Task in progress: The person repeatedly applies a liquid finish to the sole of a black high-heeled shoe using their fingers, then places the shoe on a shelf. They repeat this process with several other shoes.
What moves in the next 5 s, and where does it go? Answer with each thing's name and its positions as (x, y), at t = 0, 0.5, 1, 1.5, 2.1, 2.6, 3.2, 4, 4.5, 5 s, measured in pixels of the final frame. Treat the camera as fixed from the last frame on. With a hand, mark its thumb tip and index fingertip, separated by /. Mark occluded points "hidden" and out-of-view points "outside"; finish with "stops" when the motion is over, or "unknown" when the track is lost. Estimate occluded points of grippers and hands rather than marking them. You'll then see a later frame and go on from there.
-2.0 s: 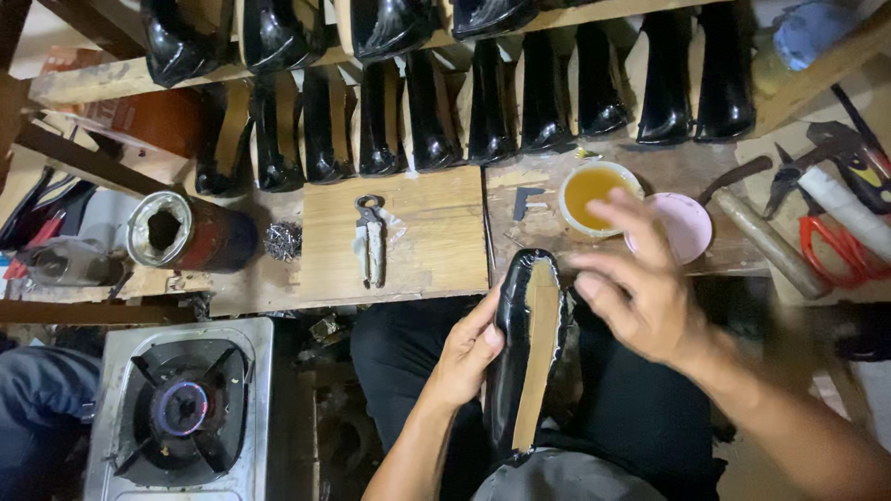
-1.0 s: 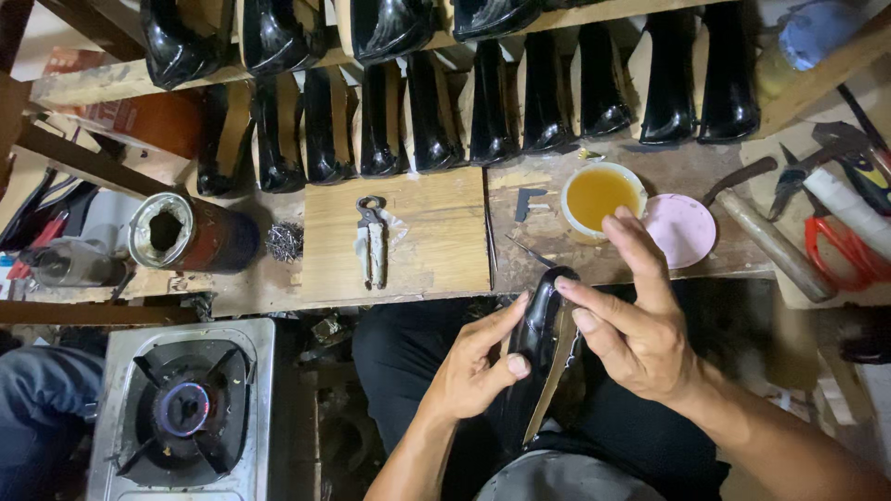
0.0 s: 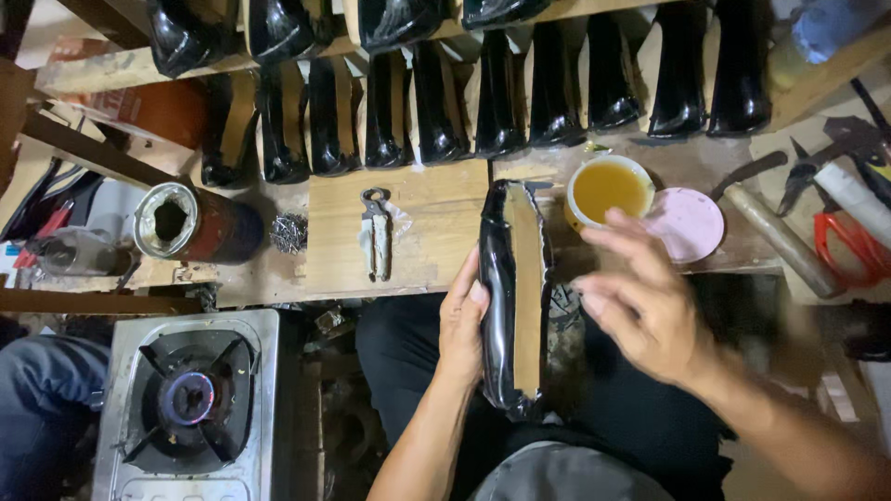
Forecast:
black patent shoe on a last: (517, 298) (541, 292) (546, 289) (549, 298) (547, 300) (535, 289) (532, 283) (507, 288) (488, 341) (510, 334)
left hand: (482, 286)/(485, 245) (507, 286)/(506, 239) (510, 268)/(518, 231) (520, 265)/(535, 235) (512, 261)/(536, 238) (494, 260)/(512, 227) (503, 272)/(497, 232) (473, 293)/(463, 237) (426, 302)/(513, 303) (468, 322)/(492, 272)
right hand: (591, 304)/(586, 289) (557, 367)/(536, 321) (565, 425)/(532, 394) (557, 416)/(533, 394) (559, 420)/(534, 390) (563, 420)/(543, 388) (566, 429)/(545, 393) (558, 432)/(571, 348) (589, 257)/(608, 199) (605, 261)/(603, 258)

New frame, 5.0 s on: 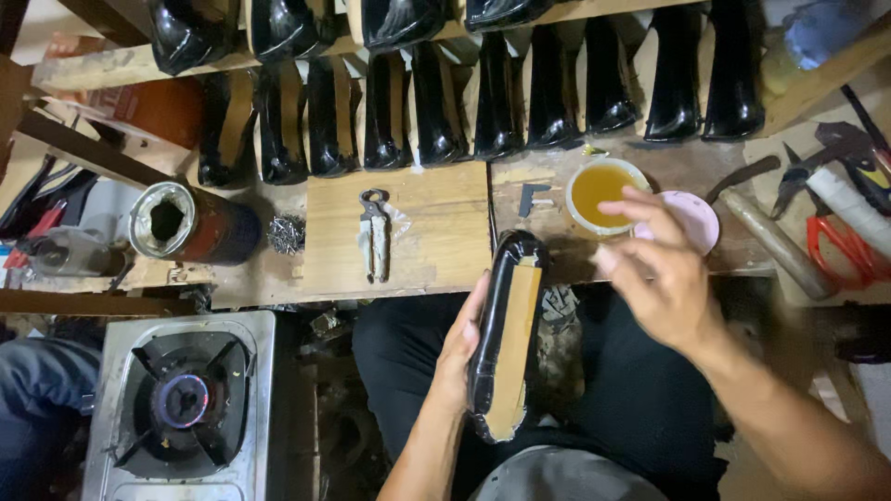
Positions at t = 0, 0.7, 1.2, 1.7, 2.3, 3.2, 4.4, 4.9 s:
black patent shoe on a last: (508, 337) (525, 338) (509, 334) (530, 337) (533, 337) (531, 308) (544, 304) (545, 309)
left hand: (466, 324)/(490, 275) (493, 321)/(509, 278) (476, 319)/(492, 275) (500, 324)/(513, 277) (501, 323)/(514, 276) (491, 307)/(502, 258) (499, 282)/(519, 248) (503, 273)/(534, 244)
right hand: (602, 264)/(600, 261) (559, 295)/(547, 269) (594, 243)/(611, 224) (561, 298)/(547, 255) (557, 301)/(541, 274) (562, 360)/(546, 324) (548, 410)/(522, 379) (547, 420)/(519, 388)

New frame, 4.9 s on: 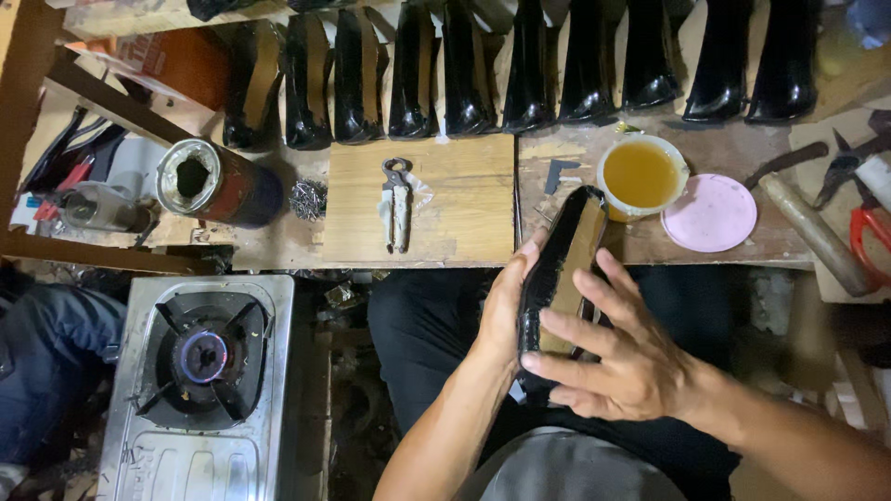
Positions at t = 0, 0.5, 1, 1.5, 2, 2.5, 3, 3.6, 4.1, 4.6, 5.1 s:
black patent shoe on a last: (561, 289) (561, 289) (555, 275) (552, 275) (530, 297) (548, 290) (532, 272) (520, 259) (529, 260) (539, 262) (516, 258)
left hand: (521, 251)/(555, 224) (520, 250)/(562, 233) (522, 248)/(530, 215) (517, 263)/(523, 219) (482, 292)/(512, 242) (501, 278)/(534, 235) (488, 244)/(519, 211) (476, 229)/(521, 227) (487, 234)/(515, 208) (494, 239)/(523, 207) (472, 238)/(542, 225)
right hand: (557, 398)/(531, 364) (548, 394)/(529, 367) (559, 401)/(540, 372) (597, 331)/(583, 303) (633, 211)/(645, 197) (589, 295)/(554, 256) (568, 327)/(538, 293) (552, 365)/(535, 331) (557, 377)/(536, 352) (573, 356)/(556, 325) (591, 389)/(566, 347)

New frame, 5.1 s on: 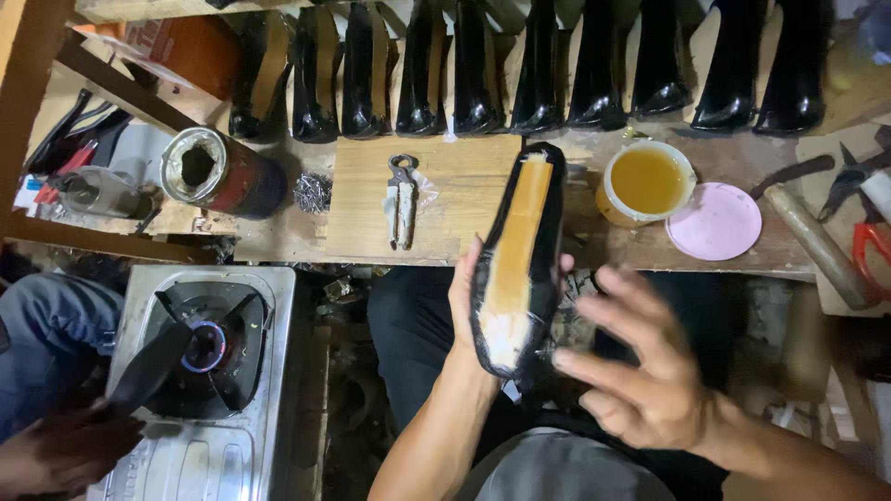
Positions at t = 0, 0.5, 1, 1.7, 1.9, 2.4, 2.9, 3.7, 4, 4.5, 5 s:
black patent shoe on a last: (518, 259) (506, 252) (533, 307) (101, 3) outside outside outside stops
black patent shoe on a last: hidden hidden outside outside outside outside outside outside outside (165, 177) (475, 276)
left hand: (474, 237)/(545, 227) (448, 253)/(503, 212) (398, 266)/(466, 254) (111, 151)/(151, 127) (64, 6)/outside outside outside outside outside (248, 296)/(239, 230) (449, 290)/(473, 246)
right hand: (588, 393)/(564, 349) (588, 373)/(588, 294) (641, 330)/(671, 238) (619, 312)/(625, 259) (588, 324)/(592, 276) (558, 331)/(538, 296) (596, 287)/(590, 245) (526, 226)/(530, 199) (523, 225)/(525, 201) (522, 226)/(523, 207) (519, 214)/(522, 187)

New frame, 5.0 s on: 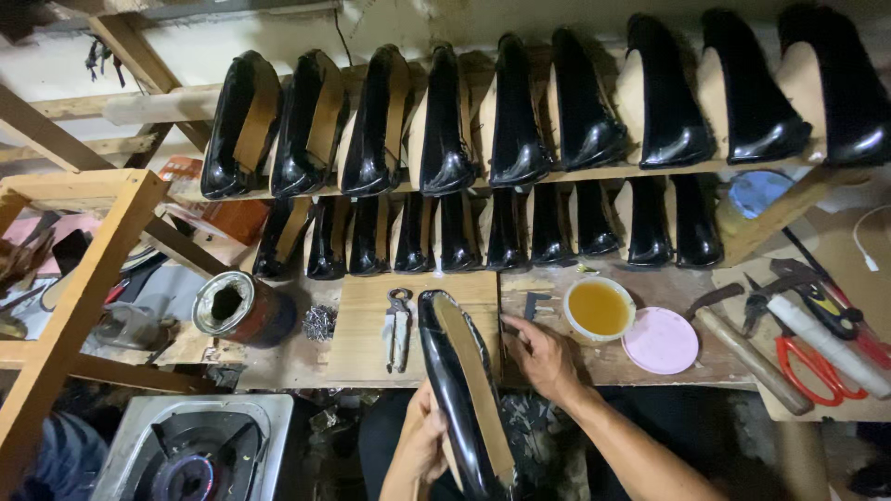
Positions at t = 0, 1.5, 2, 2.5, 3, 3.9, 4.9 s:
black patent shoe on a last: (466, 397) (530, 437) (542, 448) (546, 449) (528, 449) (543, 460) (540, 443)
left hand: (441, 412)/(462, 367) (508, 395)/(525, 359) (530, 415)/(535, 370) (531, 418)/(535, 371) (499, 408)/(505, 362) (522, 432)/(533, 379) (511, 428)/(512, 375)
right hand: (503, 335)/(503, 310) (551, 449)/(532, 404) (568, 418)/(551, 397) (570, 408)/(555, 381) (586, 330)/(599, 293) (552, 425)/(544, 369) (585, 398)/(570, 370)

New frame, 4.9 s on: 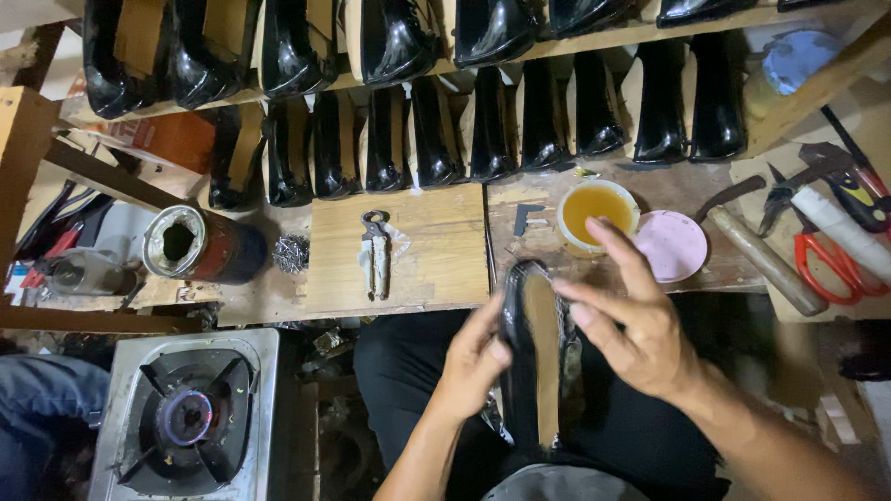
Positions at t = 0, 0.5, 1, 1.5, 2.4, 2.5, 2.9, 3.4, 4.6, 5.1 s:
black patent shoe on a last: (533, 359) (489, 326) (525, 322) (533, 317) (508, 320) (513, 321) (512, 311) (532, 310) (527, 309) (512, 304)
left hand: (504, 346)/(506, 293) (453, 317)/(485, 285) (491, 327)/(497, 271) (506, 316)/(504, 266) (473, 312)/(496, 273) (482, 310)/(496, 274) (482, 297)/(497, 260) (507, 297)/(516, 261) (495, 288)/(517, 257) (483, 293)/(495, 255)
right hand: (581, 313)/(565, 285) (598, 256)/(613, 243) (539, 425)/(514, 383) (550, 393)/(527, 363) (572, 269)/(577, 249) (579, 250)/(595, 215) (591, 282)/(600, 289) (543, 410)/(512, 384) (554, 415)/(529, 388) (557, 417)/(526, 386)

